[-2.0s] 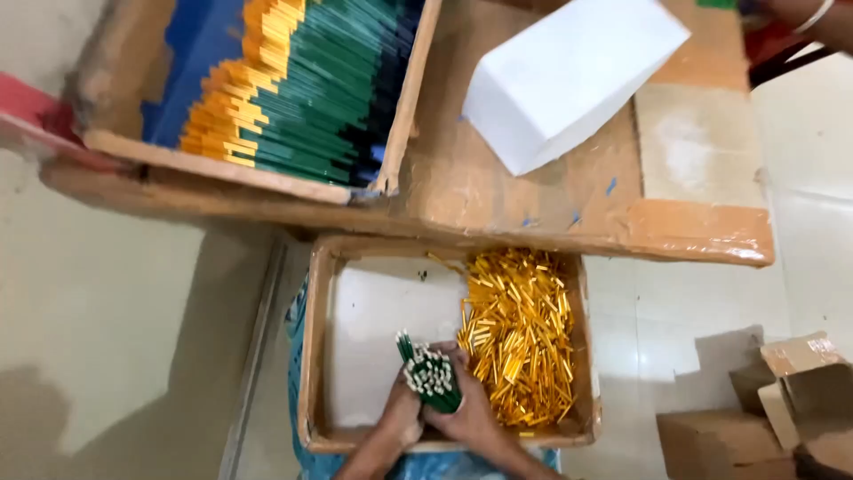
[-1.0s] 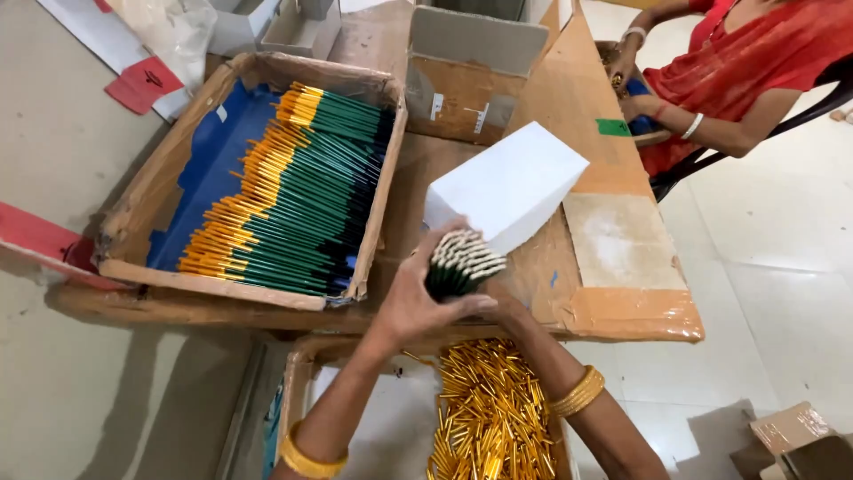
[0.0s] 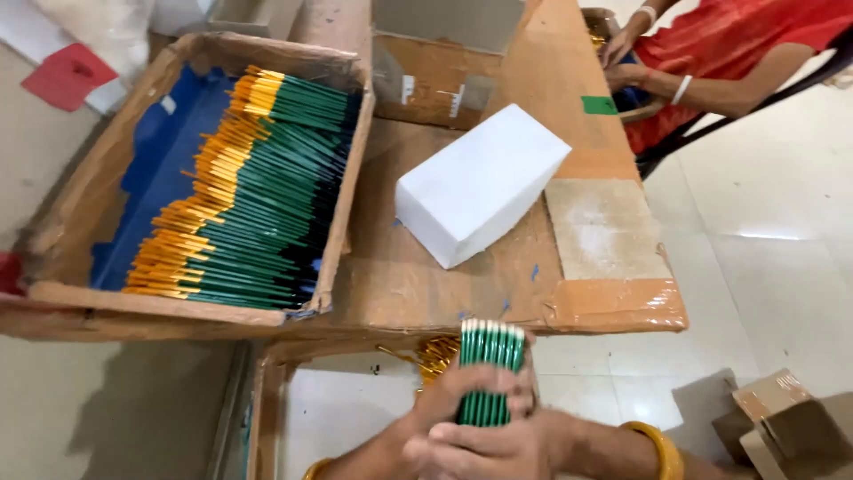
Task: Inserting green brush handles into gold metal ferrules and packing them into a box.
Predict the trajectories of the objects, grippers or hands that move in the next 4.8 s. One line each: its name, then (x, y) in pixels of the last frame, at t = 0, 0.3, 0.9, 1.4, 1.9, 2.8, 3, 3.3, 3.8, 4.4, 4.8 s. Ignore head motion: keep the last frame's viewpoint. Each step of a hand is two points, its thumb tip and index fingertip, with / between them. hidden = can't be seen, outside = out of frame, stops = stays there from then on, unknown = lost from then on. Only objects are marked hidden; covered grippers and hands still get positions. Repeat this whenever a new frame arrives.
bundle of green brush handles: (488, 380) (587, 309) (562, 240) (503, 136) (476, 139) (474, 142) (489, 138) (590, 141) (663, 152) (657, 226) (456, 394)
white cardboard box: (481, 184) (481, 184) (456, 152) (313, 128) (284, 142) (310, 141) (358, 135) (450, 151) (458, 187) stops
left hand: (493, 371)/(518, 340) (510, 299)/(437, 221) (427, 205)/(363, 161) (310, 228)/(341, 199) (298, 228)/(313, 203) (306, 226)/(319, 207) (324, 214)/(343, 194) (408, 199)/(366, 158) (461, 228)/(427, 166) (461, 229)/(400, 174) (503, 398)/(500, 381)
right hand: (491, 450)/(494, 401) (590, 347)/(603, 363) (548, 214)/(563, 219) (502, 104)/(519, 108) (464, 113)/(480, 117) (461, 116)/(476, 120) (489, 104)/(503, 107) (600, 102)/(615, 108) (672, 117)/(687, 123) (655, 201)/(673, 205) (436, 467)/(448, 463)

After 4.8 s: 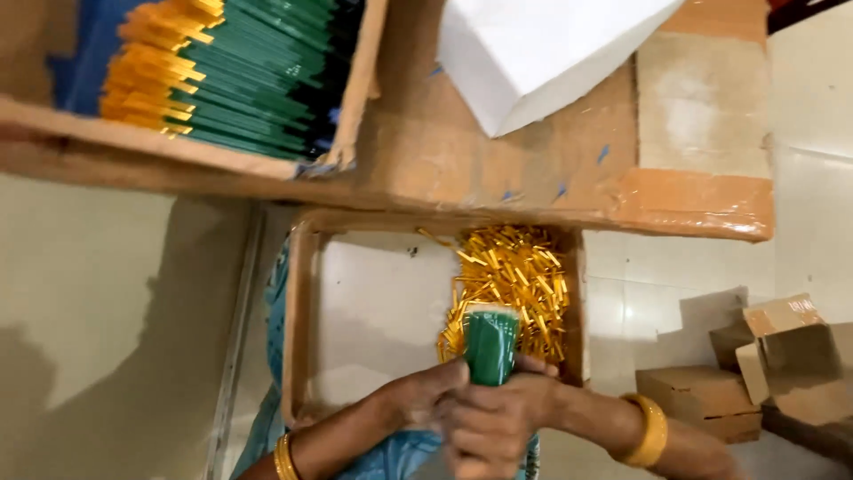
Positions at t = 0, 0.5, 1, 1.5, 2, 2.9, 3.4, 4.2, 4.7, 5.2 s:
bundle of green brush handles: (490, 353) (349, 367) (362, 371) (331, 341) (328, 349) (337, 363) (322, 350) (355, 373) (335, 347) (330, 350)
green brush with gold ferrule: hidden hidden hidden hidden (376, 330) (350, 327) (350, 327) (350, 327) (303, 338) (274, 352)
green brush with gold ferrule: hidden hidden hidden hidden hidden hidden (272, 371) (297, 364) (261, 342) (216, 363)
left hand: (547, 366)/(541, 341) (371, 359)/(371, 355) (374, 396)/(373, 387) (353, 360)/(355, 354) (350, 364)/(357, 352) (344, 382)/(340, 356) (349, 364)/(351, 350) (346, 384)/(345, 354) (338, 366)/(332, 346) (362, 364)/(357, 352)
right hand: (461, 442)/(475, 438) (435, 404)/(418, 396) (453, 337)/(455, 319) (405, 262)/(396, 244) (420, 291)/(414, 293) (406, 281)/(414, 263) (413, 288)/(416, 281) (389, 323)/(383, 322) (445, 259)/(440, 253) (421, 291)/(416, 294)

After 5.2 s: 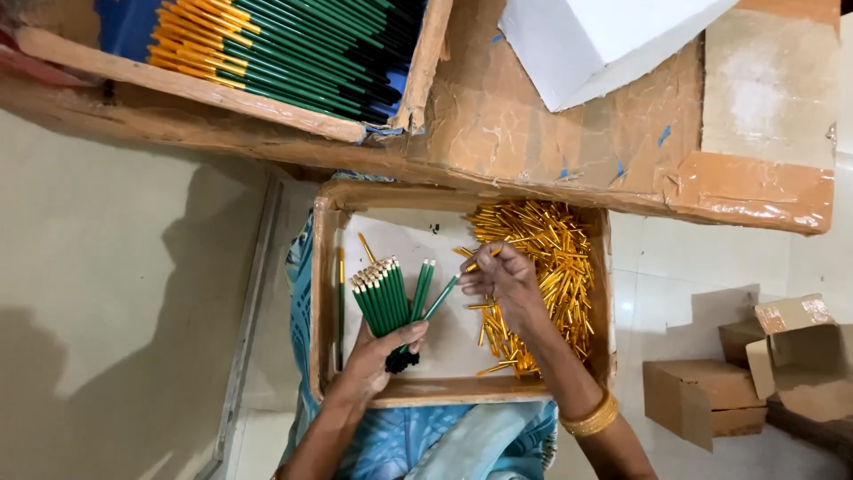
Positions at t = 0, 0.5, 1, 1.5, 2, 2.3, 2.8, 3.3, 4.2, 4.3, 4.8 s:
bundle of green brush handles: (388, 311) (420, 332) (380, 303) (390, 309) (415, 330) (387, 314) (405, 312) (405, 313) (395, 313) (398, 315) (421, 324)
green brush with gold ferrule: hidden hidden hidden (449, 302) (448, 300) (441, 330) stops
left hand: (422, 326)/(415, 314) (416, 341)/(415, 319) (412, 322)/(403, 317) (422, 324)/(420, 316) (412, 345)/(412, 316) (405, 336)/(395, 317) (434, 332)/(429, 319) (438, 330)/(433, 321) (428, 331)/(425, 316) (430, 330)/(428, 317) (434, 339)/(428, 322)
right hand: (482, 256)/(476, 260) (459, 271)/(456, 279) (497, 226)/(492, 215) (484, 258)/(476, 262) (459, 265)/(456, 268) (475, 233)/(473, 224) (480, 239)/(481, 235) (479, 274)/(476, 278) (476, 262)/(472, 264) (482, 268)/(474, 271) (468, 284)/(465, 287)

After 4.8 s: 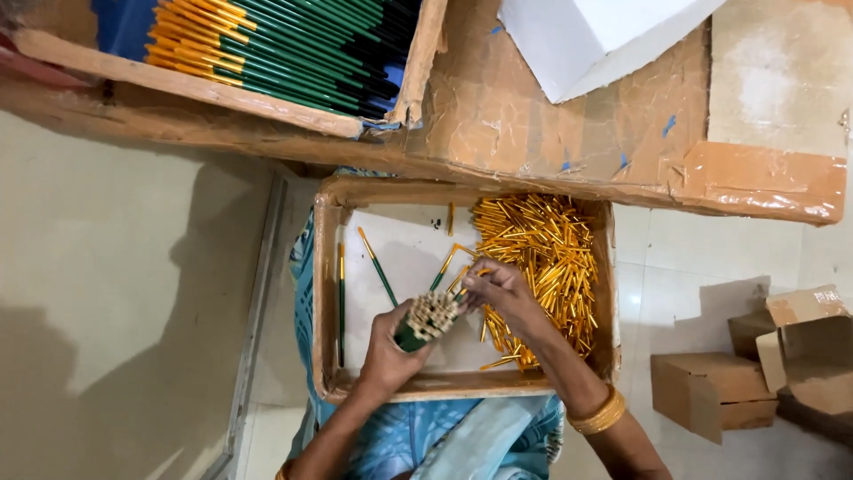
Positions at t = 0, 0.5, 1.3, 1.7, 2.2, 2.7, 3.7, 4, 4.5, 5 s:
bundle of green brush handles: (424, 323) (380, 324) (389, 319) (393, 319) (393, 330) (379, 307) (407, 321) (449, 344) (437, 344) (373, 316)
green brush with gold ferrule: hidden hidden hidden hidden hidden hidden (455, 316) (462, 310) (447, 313) (397, 307)
left hand: (437, 338)/(431, 321) (405, 340)/(396, 334) (418, 333)/(420, 319) (426, 334)/(424, 323) (402, 341)/(395, 315) (398, 322)/(387, 311) (442, 339)/(433, 323) (436, 354)/(441, 325) (420, 355)/(426, 326) (400, 332)/(396, 328)
right hand: (471, 282)/(468, 285) (451, 242)/(453, 242) (478, 261)/(475, 260) (474, 275)/(476, 271) (430, 344)/(424, 325) (485, 279)/(482, 268) (496, 268)/(493, 275) (480, 281)/(481, 285) (466, 288)/(467, 292) (473, 248)/(475, 245)

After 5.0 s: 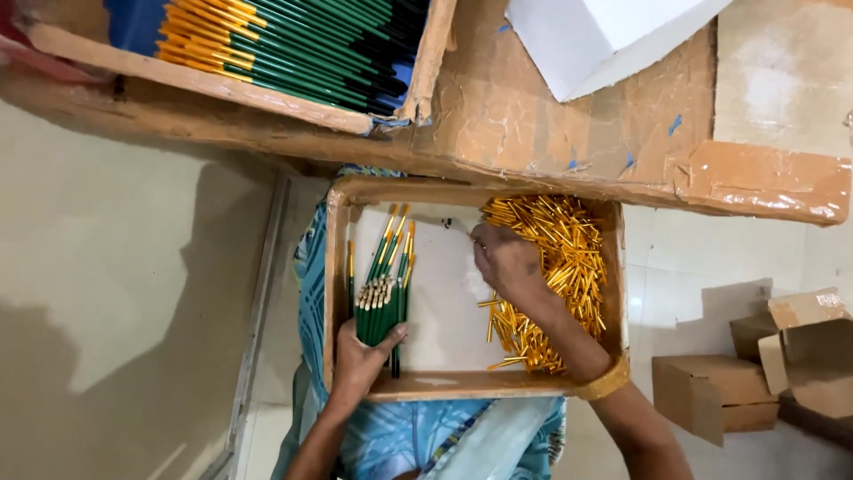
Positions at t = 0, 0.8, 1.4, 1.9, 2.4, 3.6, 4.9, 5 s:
bundle of green brush handles: (377, 312) (408, 315) (389, 324) (401, 311) (432, 342) (430, 323) (413, 317) (417, 313)
green brush with gold ferrule: hidden (452, 315) (424, 310) hidden hidden hidden hidden hidden
green brush with gold ferrule: hidden hidden hidden hidden hidden (468, 313) (452, 297) (452, 297)
left hand: (404, 329)/(400, 325) (439, 329)/(438, 319) (409, 341)/(397, 328) (431, 327)/(429, 317) (424, 354)/(424, 327) (449, 338)/(443, 319) stops
right hand: (478, 246)/(480, 243) (487, 272)/(486, 276) (489, 255)/(480, 239) (485, 270)/(478, 270) (466, 287)/(463, 294) (475, 294)/(477, 299) (498, 276)/(496, 278) (489, 280)/(489, 282)

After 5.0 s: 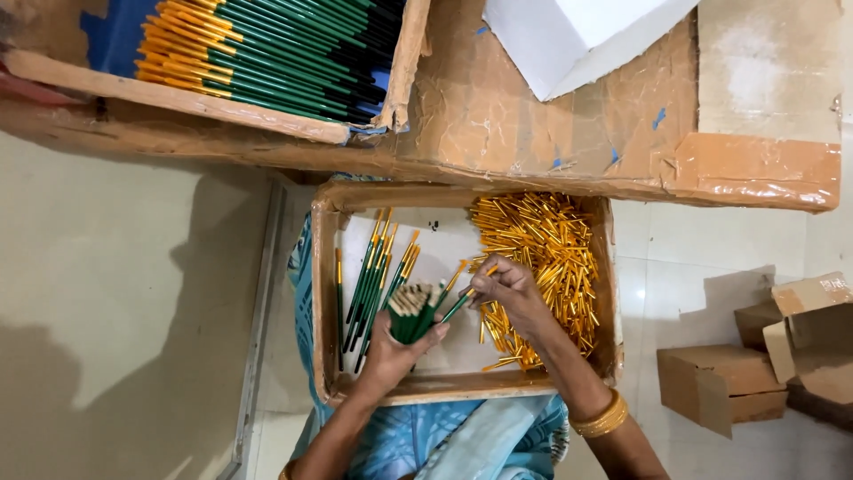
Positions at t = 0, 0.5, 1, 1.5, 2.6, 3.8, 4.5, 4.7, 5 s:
bundle of green brush handles: (411, 313) (396, 325) (383, 317) (406, 312) (383, 308) (370, 323) (411, 322) (405, 329) (375, 324)
green brush with gold ferrule: (454, 308) (436, 301) (436, 301) (436, 301) hidden hidden hidden hidden hidden
green brush with gold ferrule: hidden hidden (422, 302) (454, 305) hidden hidden hidden hidden hidden
green brush with gold ferrule: hidden hidden hidden hidden hidden hidden (445, 299) (432, 297) (428, 314)
left hand: (441, 330)/(435, 317) (412, 344)/(399, 328) (415, 328)/(410, 314) (438, 329)/(432, 317) (413, 318)/(411, 306) (401, 330)/(398, 322) (428, 332)/(424, 315) (407, 340)/(400, 313) (400, 337)/(397, 331)
right hand: (480, 278)/(481, 279) (502, 227)/(503, 221) (484, 239)/(484, 236) (479, 273)/(477, 277) (473, 249)/(466, 247) (469, 222)/(468, 203) (460, 273)/(460, 277) (454, 260)/(450, 261) (475, 232)/(474, 232)

